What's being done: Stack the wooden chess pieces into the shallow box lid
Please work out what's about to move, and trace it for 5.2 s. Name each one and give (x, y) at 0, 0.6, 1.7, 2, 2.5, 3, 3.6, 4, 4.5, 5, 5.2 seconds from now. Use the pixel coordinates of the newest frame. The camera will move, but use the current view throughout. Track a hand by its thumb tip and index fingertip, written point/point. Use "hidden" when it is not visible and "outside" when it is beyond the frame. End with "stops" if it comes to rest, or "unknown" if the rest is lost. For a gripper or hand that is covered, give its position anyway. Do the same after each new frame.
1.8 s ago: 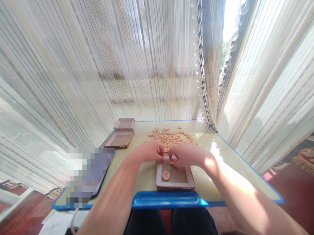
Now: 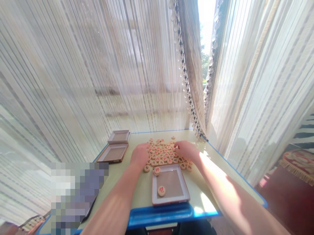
round wooden chess piece: hidden hidden (169, 153) (167, 176) (165, 178) (163, 180) (160, 180) stops
left hand: (143, 153)/(150, 146) (159, 150)/(160, 148) (163, 152)/(163, 147) (156, 155)/(157, 157) (154, 162)/(153, 166) (155, 160)/(156, 163) (157, 161)/(152, 166) (157, 161)/(153, 166) (158, 160)/(153, 165) (157, 158)/(152, 164) (152, 152)/(150, 158)
right hand: (177, 149)/(175, 148) (165, 152)/(161, 151) (164, 155)/(162, 154) (168, 177)/(167, 174) (167, 181)/(169, 178) (167, 180)/(170, 179) (162, 181)/(170, 179) (161, 182)/(167, 180) (163, 171)/(162, 172) (162, 171)/(162, 171) (164, 162)/(163, 161)

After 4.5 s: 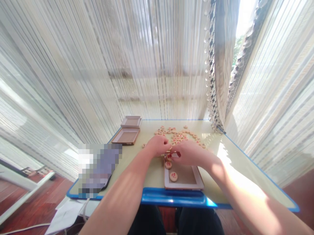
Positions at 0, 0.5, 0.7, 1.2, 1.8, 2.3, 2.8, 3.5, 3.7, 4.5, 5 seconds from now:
round wooden chess piece: (173, 176) (173, 176) (173, 176) (173, 176) (173, 177) (173, 170) (167, 165) (166, 165) (169, 162) stops
left hand: (169, 146)/(163, 150) (168, 144)/(162, 149) (163, 138)/(161, 144) (161, 139)/(161, 140) (161, 139)/(161, 140) (162, 139)/(161, 139) (163, 140)/(162, 139) (163, 140)/(162, 139) (163, 139)/(162, 139) (163, 140)/(168, 137) (167, 140)/(169, 141)
right hand: (174, 156)/(172, 157) (173, 157)/(173, 157) (175, 148)/(174, 147) (185, 134)/(181, 132) (175, 176)/(179, 172) (175, 172)/(178, 169) (170, 167)/(175, 165) (171, 165)/(170, 162) (178, 147)/(175, 148) (180, 140)/(175, 140) (178, 150)/(174, 153)

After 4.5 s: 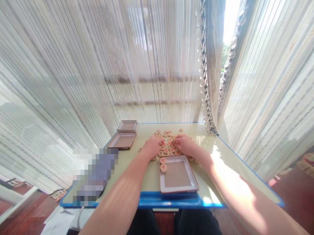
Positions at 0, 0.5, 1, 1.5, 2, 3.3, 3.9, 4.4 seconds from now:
shallow box lid: (178, 174) (180, 172) (178, 170) (178, 165) stops
round wooden chess piece: hidden hidden hidden hidden (169, 140) (170, 163) (168, 165) (168, 166)
left hand: (160, 143)/(165, 141) (164, 144)/(166, 144) (165, 144)/(164, 144) (164, 139)/(164, 138) (169, 142)/(167, 138) (162, 148)/(160, 153) stops
right hand: (176, 143)/(172, 143) (174, 153)/(170, 156) (172, 151)/(168, 154) (173, 147)/(169, 149) (170, 143)/(167, 139) (172, 166)/(175, 165) (171, 166)/(176, 166) (169, 165)/(174, 166)

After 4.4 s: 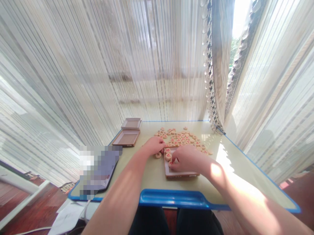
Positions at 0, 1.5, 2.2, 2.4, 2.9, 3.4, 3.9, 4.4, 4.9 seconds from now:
left hand: (165, 146)/(163, 152) (164, 146)/(162, 151) (164, 146)/(163, 150) (165, 146)/(163, 151) (164, 146)/(162, 151) (163, 143)/(162, 147) (163, 138)/(164, 140) (164, 139)/(164, 142) (164, 140)/(164, 145)
right hand: (171, 164)/(177, 165) (169, 164)/(176, 165) (174, 156)/(177, 159) (173, 156)/(177, 159) (172, 157)/(178, 159) (176, 149)/(176, 147) (182, 140)/(179, 142) (182, 147)/(179, 148) (182, 146)/(176, 143)

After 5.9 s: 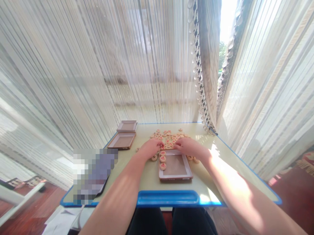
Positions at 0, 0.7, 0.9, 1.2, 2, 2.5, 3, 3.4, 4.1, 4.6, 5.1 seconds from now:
left hand: (160, 145)/(163, 147) (161, 145)/(164, 146) (160, 141)/(163, 141) (159, 140)/(162, 138) (162, 141)/(164, 138) (165, 139)/(164, 132) (162, 140)/(163, 139) (159, 143)/(162, 140) (157, 143)/(163, 143) stops
right hand: (174, 145)/(176, 150) (178, 139)/(176, 138) (182, 138)/(178, 137) (187, 138)/(185, 137) (177, 139)/(174, 139) (185, 141)/(177, 136) (196, 147)/(192, 145) (193, 146)/(188, 145) (188, 145)/(183, 144) (192, 144)/(188, 144) (189, 145)/(187, 144)

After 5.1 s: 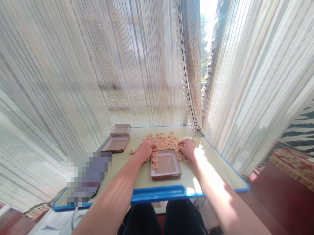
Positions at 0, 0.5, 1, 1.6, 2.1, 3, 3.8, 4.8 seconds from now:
round wooden chess piece: hidden hidden hidden (177, 142) (168, 156) (166, 154) (162, 160) (158, 162)
left hand: (150, 148)/(157, 147) (149, 148)/(157, 147) (150, 146)/(156, 145) (152, 147)/(154, 149) (153, 151)/(154, 154) stops
right hand: (180, 146)/(178, 145) (179, 144)/(177, 145) (177, 145)/(177, 146) (176, 142)/(176, 140) (168, 155)/(166, 154) (167, 155)/(166, 154) (163, 161)/(162, 161) (159, 165)/(159, 164)

